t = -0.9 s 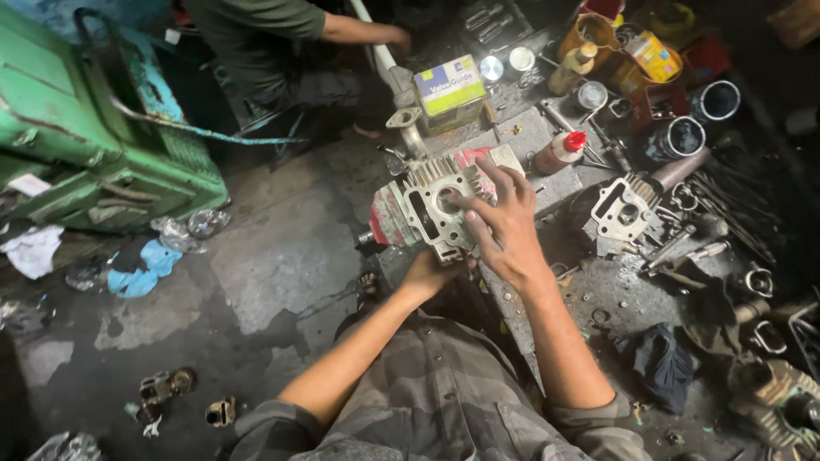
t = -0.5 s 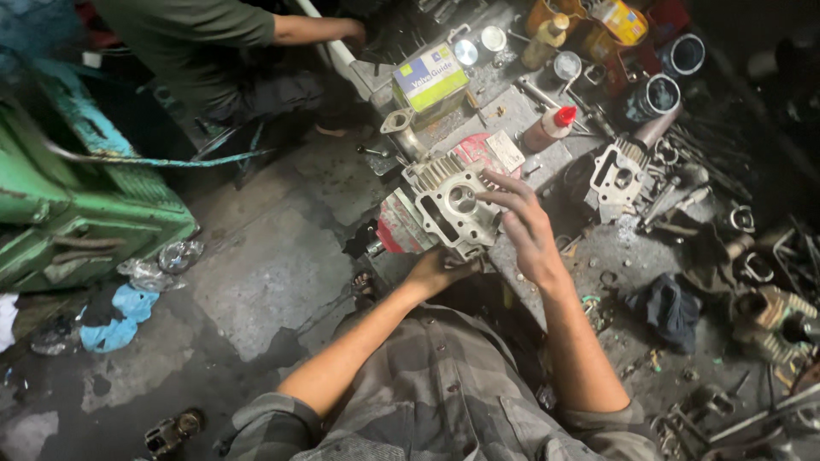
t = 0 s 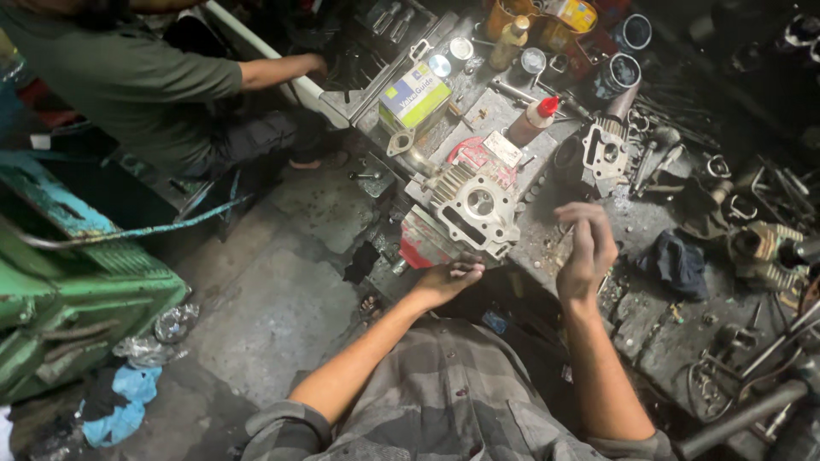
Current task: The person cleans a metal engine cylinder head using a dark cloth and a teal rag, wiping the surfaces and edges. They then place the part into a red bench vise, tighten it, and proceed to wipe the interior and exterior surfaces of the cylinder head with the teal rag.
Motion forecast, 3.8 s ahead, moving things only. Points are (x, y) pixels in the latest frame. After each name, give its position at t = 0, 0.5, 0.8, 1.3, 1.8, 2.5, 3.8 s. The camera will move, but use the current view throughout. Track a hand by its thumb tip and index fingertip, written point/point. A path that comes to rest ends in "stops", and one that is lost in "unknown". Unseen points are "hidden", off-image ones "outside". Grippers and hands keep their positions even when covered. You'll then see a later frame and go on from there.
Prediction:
metal engine valve: (483, 205) (482, 206) (477, 209) (471, 226) stops
left hand: (483, 271)/(483, 261) (500, 219)/(522, 219) (498, 240)/(509, 237) (482, 248)/(500, 241) (493, 249)/(509, 244) (485, 256)/(504, 247) (487, 253)/(501, 250)
right hand: (576, 222)/(564, 216) (492, 218)/(539, 203) (523, 195)/(559, 182) (519, 209)/(547, 193) (498, 234)/(534, 211) (512, 212)/(541, 190) (514, 212)/(540, 191)

